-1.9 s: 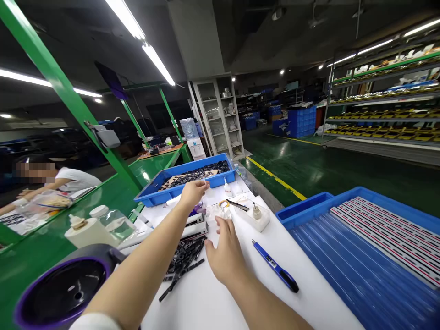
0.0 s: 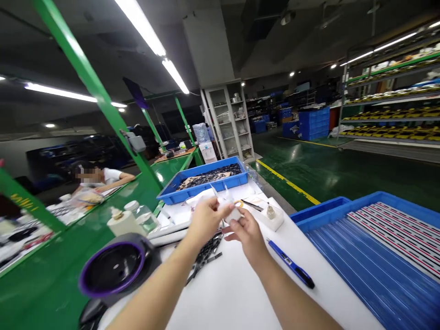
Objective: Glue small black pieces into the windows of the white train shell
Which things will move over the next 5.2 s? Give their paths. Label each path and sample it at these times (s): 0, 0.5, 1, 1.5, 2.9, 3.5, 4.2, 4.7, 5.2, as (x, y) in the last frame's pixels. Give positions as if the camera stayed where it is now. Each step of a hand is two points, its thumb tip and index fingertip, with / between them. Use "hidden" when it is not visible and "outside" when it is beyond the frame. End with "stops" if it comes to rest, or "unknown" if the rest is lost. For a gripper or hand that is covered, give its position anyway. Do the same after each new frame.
small white glue bottle with long nozzle: (232, 213) (250, 210) (266, 217) (265, 218) (261, 213) (255, 216) (254, 216) (252, 219) (251, 218)
crumpled white tissue: (237, 213) (237, 213) (237, 213) (237, 213) (242, 210) (242, 224) (216, 219) (234, 222) (205, 218)
left hand: (234, 204)/(222, 214) (223, 229)/(221, 221) (201, 221)/(206, 219) (202, 222)/(207, 222) (237, 209)/(239, 210) (229, 223)/(230, 220) (195, 214)/(200, 219) (222, 224)/(224, 216) (192, 216)/(193, 218)
right hand: (232, 219)/(233, 209) (254, 211)/(256, 213) (263, 212)/(264, 214) (259, 213)/(261, 213) (265, 203)/(263, 207) (253, 212)/(252, 211) (253, 214)/(257, 212) (245, 218)/(249, 214) (249, 216)/(255, 212)

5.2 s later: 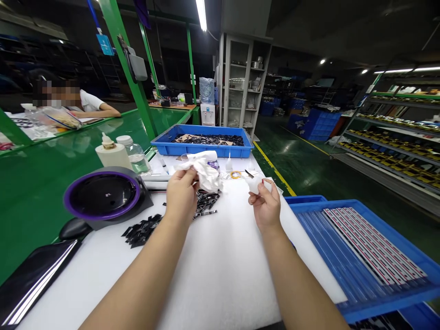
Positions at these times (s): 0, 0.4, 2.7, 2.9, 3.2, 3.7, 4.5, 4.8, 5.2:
small white glue bottle with long nozzle: (258, 186) (260, 181) (236, 196) stops
crumpled white tissue: (205, 175) (217, 181) (237, 177) stops
white train shell with red stripe: hidden hidden hidden hidden hidden (281, 275) outside stops
left hand: (201, 166)/(198, 169) (215, 173)/(211, 175) unknown
right hand: (259, 184)/(262, 182) (262, 182)/(261, 180) (353, 254)/(359, 250) (359, 260)/(364, 254) unknown

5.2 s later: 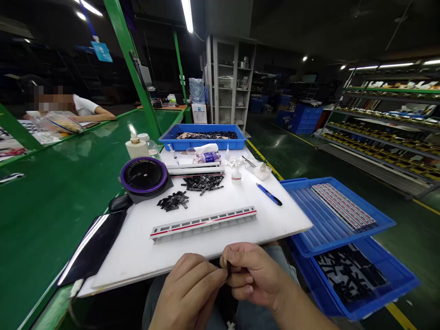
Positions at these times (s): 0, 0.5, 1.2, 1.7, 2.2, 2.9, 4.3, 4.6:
small black window piece: (228, 269) (235, 266) (249, 229) (254, 215) (252, 212) hidden hidden hidden
small black window piece: hidden (231, 280) (234, 230) (232, 225) (232, 226) (235, 234) (202, 299) (231, 260)
left hand: (217, 279)/(230, 279) (234, 276)/(234, 288) (230, 230)/(234, 234) (228, 225)/(233, 229) (227, 225)/(233, 229) (232, 234)/(236, 237) (200, 300)/(193, 299) (153, 218)/(151, 221)
right hand: (225, 253)/(232, 266) (240, 257)/(239, 274) (256, 219)/(255, 221) (255, 217)/(253, 218) (257, 219)/(252, 212) (260, 231)/(256, 226) (209, 316)/(206, 319) (237, 270)/(230, 265)

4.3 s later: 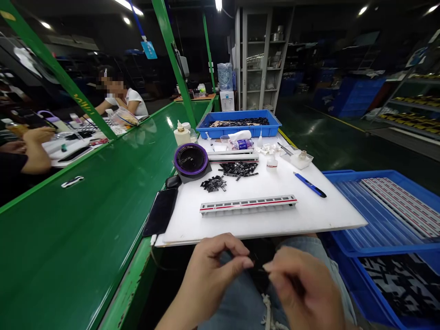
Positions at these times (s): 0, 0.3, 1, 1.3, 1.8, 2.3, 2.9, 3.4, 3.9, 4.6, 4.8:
small black window piece: hidden hidden (286, 203) (286, 203) hidden hidden (294, 201) (294, 196) stops
small black window piece: (257, 265) (282, 238) (218, 216) (203, 210) (206, 207) (209, 204) stops
left hand: (255, 265)/(247, 263) (202, 193)/(199, 196) (203, 220)/(206, 199) (200, 217)/(205, 207) (206, 212)/(207, 209) (210, 209)/(212, 207) (213, 208)/(210, 204) stops
right hand: (268, 279)/(265, 281) (288, 248)/(282, 242) (208, 214)/(207, 214) (216, 218)/(209, 215) (280, 207)/(276, 194) (283, 203)/(279, 189) (293, 206)/(285, 188) (301, 208)/(292, 196) (294, 199)/(289, 197) (301, 180)/(300, 174) (280, 165)/(283, 158)

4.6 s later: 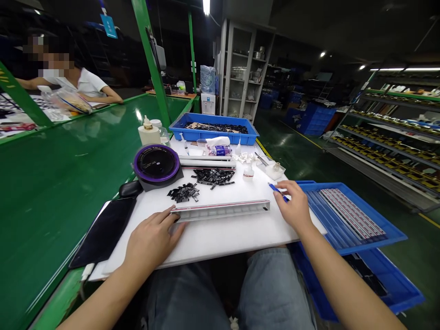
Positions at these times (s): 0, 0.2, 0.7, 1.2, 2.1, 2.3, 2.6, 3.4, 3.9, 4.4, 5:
small white glue bottle with long nozzle: (248, 171) (248, 171) (249, 170) (264, 171) (308, 203) (312, 201) (255, 185) (214, 205) (206, 210) (200, 211) (200, 210)
white train shell with red stripe: (221, 211) (220, 210) (224, 211) (222, 211) (222, 212) (224, 212) (234, 212) (227, 213) stops
left hand: (184, 222)/(178, 217) (184, 222)/(178, 216) (187, 223)/(179, 220) (185, 222)/(178, 221) (187, 223)/(179, 220) (187, 223)/(180, 221) (187, 224)/(180, 223) stops
right hand: (275, 193)/(275, 188) (257, 177)/(260, 169) (246, 173)/(251, 168) (263, 174)/(264, 167) (308, 205)/(307, 200) (319, 203)/(306, 195) (262, 186)/(254, 189) (206, 207)/(208, 204) (195, 213)/(199, 215) (190, 215)/(198, 218) (189, 215)/(195, 214)

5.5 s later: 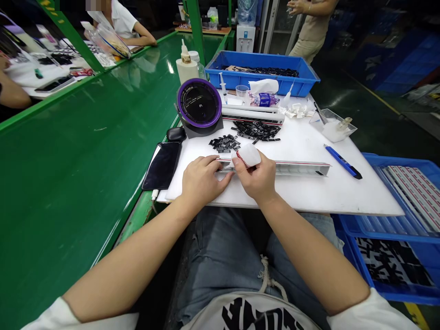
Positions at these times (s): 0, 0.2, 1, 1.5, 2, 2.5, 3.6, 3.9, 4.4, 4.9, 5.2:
small white glue bottle with long nozzle: (247, 156) (255, 155) (318, 110) (305, 128) stops
white train shell with red stripe: (272, 167) (272, 167) (266, 166) (262, 164) (260, 164) (267, 166) (267, 166) (267, 166) stops
thin metal needle tool: hidden hidden hidden hidden (336, 118) (413, 97) (223, 167) (223, 167) (223, 166) (235, 155) (363, 102)
right hand: (235, 160)/(239, 161) (243, 158)/(245, 158) (311, 114)/(310, 114) (302, 137)/(305, 129) (347, 110)/(346, 113) outside/(430, 100) (231, 164)/(229, 167) (230, 164)/(228, 167) (228, 164)/(227, 167) (253, 154)/(248, 156) (388, 91)/(377, 101)

